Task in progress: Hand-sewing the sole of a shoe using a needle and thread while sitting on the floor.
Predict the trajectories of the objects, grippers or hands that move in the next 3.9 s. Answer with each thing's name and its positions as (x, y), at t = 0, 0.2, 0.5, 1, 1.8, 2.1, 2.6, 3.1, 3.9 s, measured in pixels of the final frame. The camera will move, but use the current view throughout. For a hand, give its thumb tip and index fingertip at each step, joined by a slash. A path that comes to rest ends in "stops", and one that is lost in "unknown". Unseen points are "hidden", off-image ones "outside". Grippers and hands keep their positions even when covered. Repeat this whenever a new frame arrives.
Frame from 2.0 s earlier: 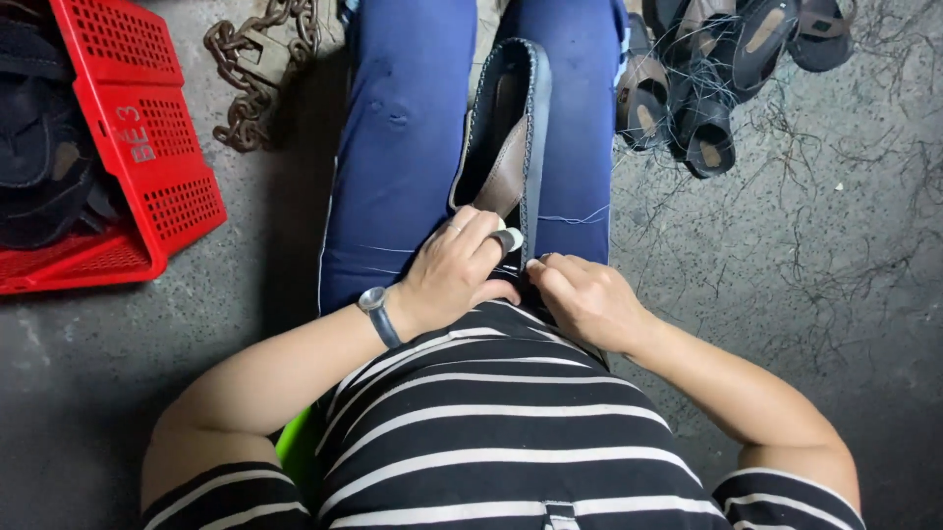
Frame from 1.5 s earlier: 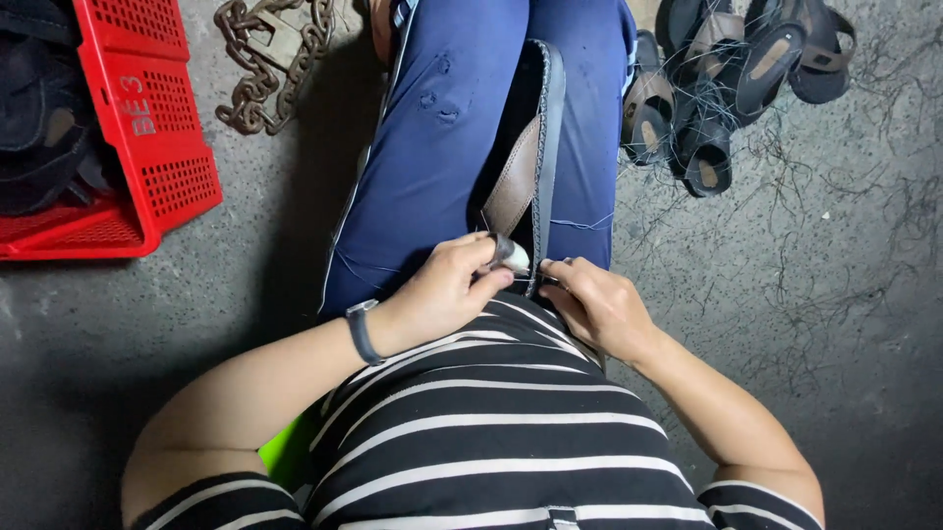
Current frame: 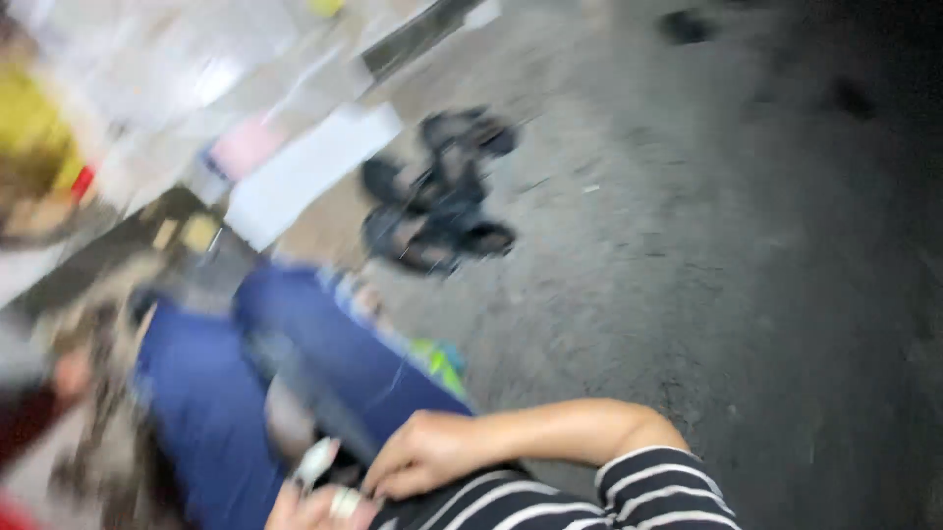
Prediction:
black flip-flop with brown strap: (306, 409) (305, 403) (303, 396) (356, 362) (348, 345) (344, 339) (342, 349) stops
sewing awl needle: hidden (470, 429) (447, 433) (409, 438) hidden hidden (385, 416) (383, 421) (426, 418)
light blue thread: hidden (406, 374) (401, 382) (346, 450) (365, 425) (365, 421) (359, 441) (354, 438) (402, 419)
right hand: (387, 493)/(370, 490) (433, 407)/(428, 399) (544, 239)/(546, 236) (407, 411)/(373, 417) (411, 403)/(380, 409) (394, 416)/(389, 413) (402, 413)/(390, 407) (399, 417)/(392, 416) (452, 418)/(417, 408)

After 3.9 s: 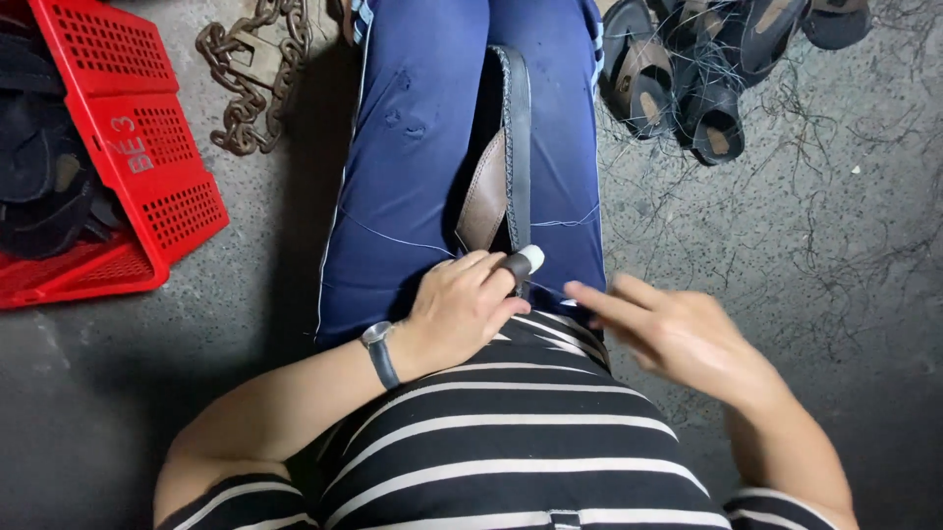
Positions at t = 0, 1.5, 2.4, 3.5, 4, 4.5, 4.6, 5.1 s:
sewing awl needle: (572, 303) hidden (544, 318) (521, 273) (518, 268) hidden hidden hidden
light blue thread: (541, 287) (511, 282) (492, 273) (497, 280) (500, 269) (535, 287) (518, 292) (496, 281)
left hand: (525, 305)/(504, 284) (284, 196)/(269, 158) (442, 245)/(414, 220) (495, 279)/(480, 278) (498, 277)/(473, 266) (513, 297)/(489, 287) (488, 301)/(480, 287) (503, 307)/(483, 273)

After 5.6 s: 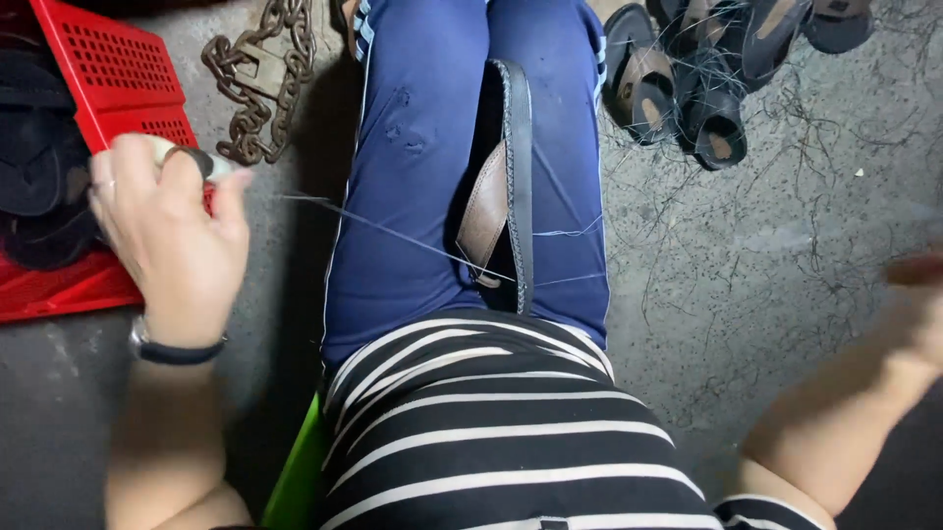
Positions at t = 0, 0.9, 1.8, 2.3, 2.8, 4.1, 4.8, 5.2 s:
sewing awl needle: hidden (553, 296) (531, 280) (520, 271) (523, 275) hidden hidden (551, 292)
light blue thread: (513, 280) (507, 244) (508, 271) (480, 270) (504, 277) (512, 286) (514, 268) (504, 263)
left hand: (248, 169)/(190, 195) (508, 133)/(480, 190) (527, 297)/(489, 257) (516, 337)/(531, 333) (513, 281)/(491, 271) (513, 327)/(508, 274) (425, 257)/(397, 205) (482, 202)/(463, 249)
right hand: (928, 256)/(899, 263) (552, 268)/(531, 245) (567, 284)/(535, 261) (546, 284)/(537, 267) (541, 284)/(531, 267) (540, 304)/(527, 305) (704, 213)/(699, 208) (559, 258)/(525, 246)

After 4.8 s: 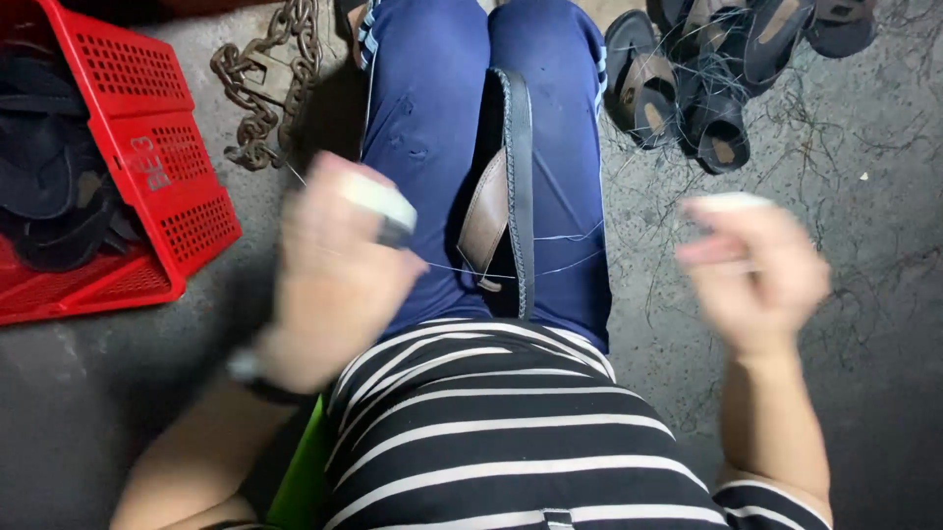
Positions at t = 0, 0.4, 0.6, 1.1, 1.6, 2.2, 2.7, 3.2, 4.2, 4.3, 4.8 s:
sewing awl needle: hidden (550, 301) (555, 312) (535, 274) (529, 278) (522, 284) (547, 296) (574, 309) (571, 312) (585, 306) (576, 315)
light blue thread: (513, 277) (501, 272) (556, 243) (499, 275) (556, 244) (508, 287) (537, 303) (529, 294) (515, 296) (523, 295) (500, 283)
left hand: (427, 266)/(400, 216) (480, 213)/(463, 259) (517, 296)/(484, 289) (410, 268)/(445, 253) (512, 306)/(492, 276) (512, 290)/(493, 283) (521, 303)/(503, 293) (510, 309)/(498, 294) (497, 312)/(466, 293) (502, 308)/(468, 295) (479, 294)/(435, 298)
right hand: (698, 224)/(693, 219) (558, 268)/(524, 256) (549, 292)/(523, 275) (569, 273)/(537, 257) (539, 289)/(533, 282) (539, 294)/(533, 278) (533, 312)/(525, 302) (540, 305)/(537, 304) (530, 311)/(536, 300) (540, 313)/(542, 305) (543, 325)/(540, 328)

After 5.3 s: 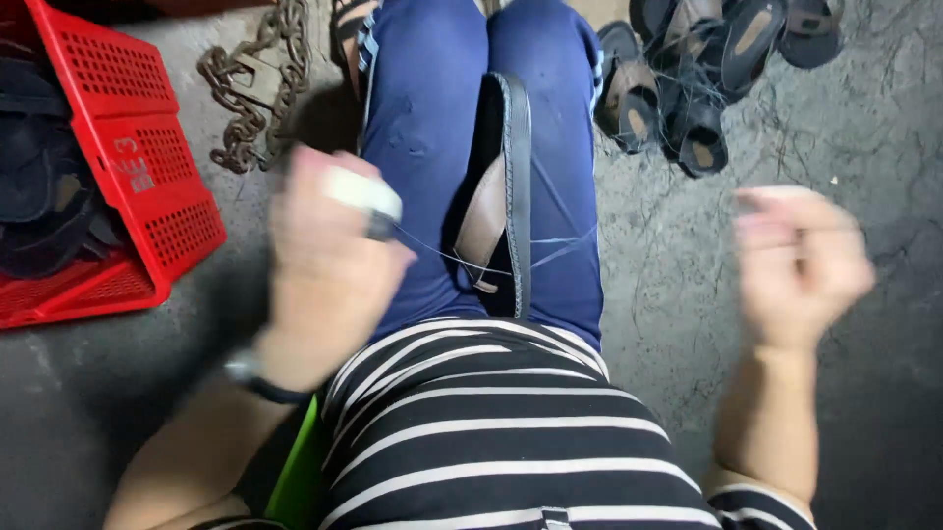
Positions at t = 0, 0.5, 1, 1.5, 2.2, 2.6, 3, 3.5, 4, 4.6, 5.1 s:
sewing awl needle: (556, 298) (541, 290) (534, 269) (527, 268) (518, 267) (524, 266) (529, 264) (531, 266) (533, 267) (515, 264) (525, 267)
light blue thread: (510, 272) (484, 261) (484, 271) (504, 265) (506, 273) (552, 238) (495, 279) (508, 267) (502, 276) (501, 277) (502, 269)
left hand: (416, 260)/(384, 197) (454, 188)/(428, 254) (110, 147)/(69, 131) (526, 293)/(489, 248) (497, 278)/(484, 289) (516, 277)/(487, 291) (512, 278)/(487, 266) (504, 269)/(487, 259) (524, 294)/(486, 272) (488, 300)/(470, 302) (503, 274)/(484, 257)
right hand: (766, 206)/(751, 209) (550, 257)/(516, 249) (563, 273)/(548, 265) (566, 270)/(534, 260) (541, 272)/(532, 257) (594, 280)/(549, 249) (565, 269)/(532, 257) (554, 271)/(535, 257) (576, 273)/(538, 258) (537, 274)/(534, 263) (536, 273)/(531, 262)

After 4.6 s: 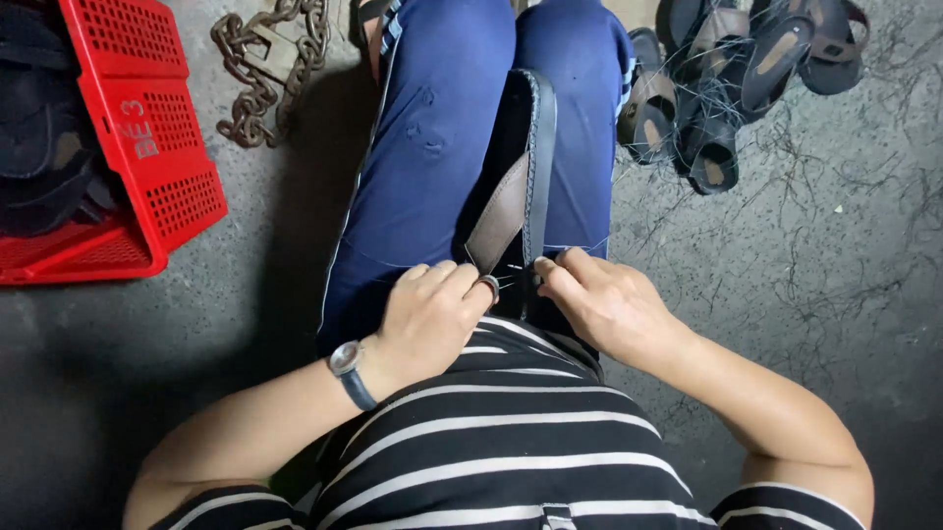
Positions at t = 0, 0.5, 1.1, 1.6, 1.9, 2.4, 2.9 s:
sewing awl needle: (525, 269) (534, 273) hidden hidden hidden hidden (549, 282)
light blue thread: (508, 281) (510, 273) (526, 301) (515, 278) (527, 291) (510, 268) (517, 175)
left hand: (493, 303)/(475, 303) (511, 278)/(494, 259) (521, 310)/(503, 284) (510, 305)/(498, 266) (510, 291)/(487, 287) (464, 271)/(439, 257) (506, 262)/(503, 263)
right hand: (546, 282)/(544, 270) (545, 280)/(541, 269) (544, 310)/(531, 305) (537, 310)/(524, 303) (572, 292)/(576, 280) (572, 278)/(573, 234) (551, 262)/(522, 250)

